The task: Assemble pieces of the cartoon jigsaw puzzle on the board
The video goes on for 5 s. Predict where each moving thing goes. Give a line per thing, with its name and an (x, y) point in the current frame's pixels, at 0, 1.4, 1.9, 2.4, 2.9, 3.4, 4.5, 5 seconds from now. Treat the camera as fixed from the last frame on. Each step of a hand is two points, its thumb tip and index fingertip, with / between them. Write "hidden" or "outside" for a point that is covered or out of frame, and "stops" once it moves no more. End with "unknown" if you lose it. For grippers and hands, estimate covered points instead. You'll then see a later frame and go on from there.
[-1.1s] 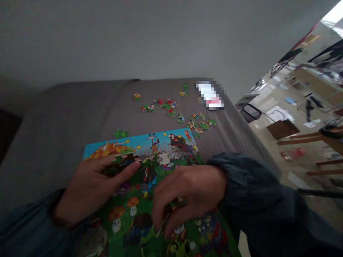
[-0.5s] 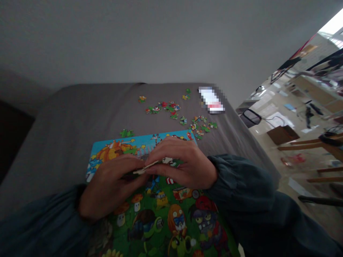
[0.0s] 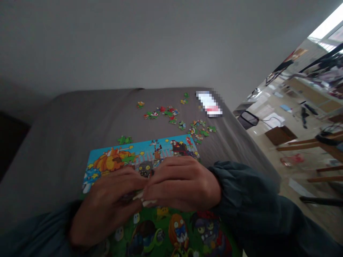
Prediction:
joined section of jigsaw pieces: (131, 196) (134, 195) (137, 183) (128, 175) (128, 182) (125, 187) (125, 192) (133, 190)
green jigsaw piece with pale back: (140, 196) (148, 195) (166, 174) (159, 171) (148, 166) hidden hidden (163, 177)
left hand: (153, 192)/(153, 193) (152, 192)/(153, 188) (152, 184)/(154, 184) (138, 175)/(141, 175) (148, 178)/(150, 181) (148, 182)/(149, 184) (143, 184)/(145, 186) (148, 185)/(152, 184)
right hand: (148, 207)/(144, 200) (146, 202)/(138, 184) (159, 149)/(153, 148) (182, 205)/(174, 192) (141, 177)/(124, 165) (137, 187)/(123, 176) (137, 187)/(122, 180) (149, 163)/(140, 144)

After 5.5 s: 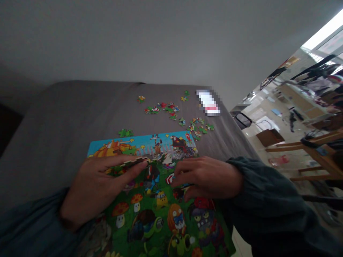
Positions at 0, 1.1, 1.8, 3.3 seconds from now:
joined section of jigsaw pieces: (130, 164) (130, 171) stops
green jigsaw piece with pale back: hidden (141, 170) (138, 161) (130, 169)
left hand: (145, 163)/(146, 162) (151, 169)/(153, 172) (148, 171)/(147, 178) (149, 172)/(147, 179)
right hand: (183, 201)/(172, 188) (151, 170)/(146, 164) (136, 166)/(128, 165) (135, 167)/(125, 163)

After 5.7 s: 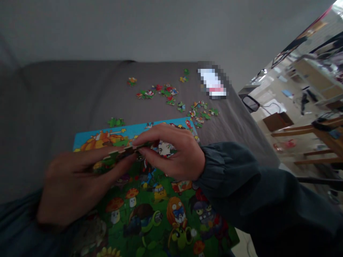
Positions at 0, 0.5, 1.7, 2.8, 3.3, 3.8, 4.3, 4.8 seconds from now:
joined section of jigsaw pieces: (118, 155) (115, 156) (116, 158) (115, 163) (116, 149) (115, 146) (115, 143) (114, 140)
green jigsaw piece with pale back: (140, 146) (142, 147) (143, 149) (140, 175) stops
right hand: (143, 147)/(131, 147) (140, 151)/(131, 148) (142, 153)/(132, 148) (139, 157)/(127, 155) (143, 155)/(139, 154) (161, 179)/(154, 165) (148, 152)/(141, 143) (155, 169)/(145, 159)

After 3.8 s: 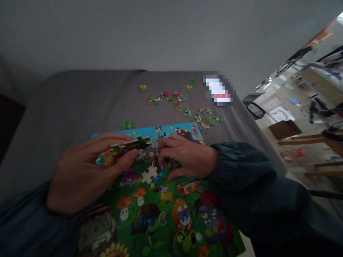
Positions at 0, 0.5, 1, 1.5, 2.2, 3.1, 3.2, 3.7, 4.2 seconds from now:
joined section of jigsaw pieces: (130, 146) (130, 143) (127, 141) (126, 139) (125, 137) (132, 146) (132, 146) (135, 148) (137, 150)
green jigsaw piece with pale back: (150, 175) (150, 175) (150, 175) (150, 175) (148, 161) (151, 156) (150, 155) (151, 152) (151, 152)
left hand: (135, 149)/(134, 146) (135, 148)/(136, 141) (131, 145)/(130, 138) unknown
right hand: (168, 180)/(161, 167) (158, 153)/(152, 144) (163, 170)/(154, 160) (173, 167)/(166, 155) (150, 162)/(156, 171) (156, 161)/(149, 141) (155, 161)/(150, 134) (157, 155)/(150, 135) (157, 154)/(150, 134)

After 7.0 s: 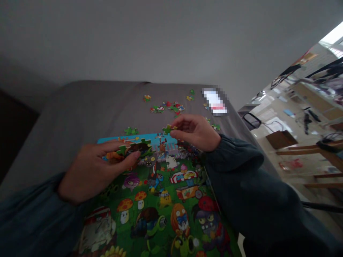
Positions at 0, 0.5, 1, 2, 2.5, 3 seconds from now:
joined section of jigsaw pieces: (135, 148) (137, 149) (134, 145) (136, 147) (141, 152) (143, 154)
green jigsaw piece with pale back: (147, 153) (148, 153) (146, 150) (148, 153) (151, 156) (152, 157)
green and yellow jigsaw piece: (169, 130) (161, 144) (162, 144) (162, 145) (161, 147) (164, 147)
left hand: (138, 152)/(137, 155) (141, 153)/(139, 155) (135, 150)/(136, 145) (138, 152)/(139, 152) (142, 156)/(143, 156) (144, 156)/(141, 158)
right hand: (168, 137)/(168, 131) (162, 150)/(159, 143) (163, 148)/(162, 142) (162, 147)/(156, 142) (159, 151)/(157, 148) (157, 156)/(158, 145)

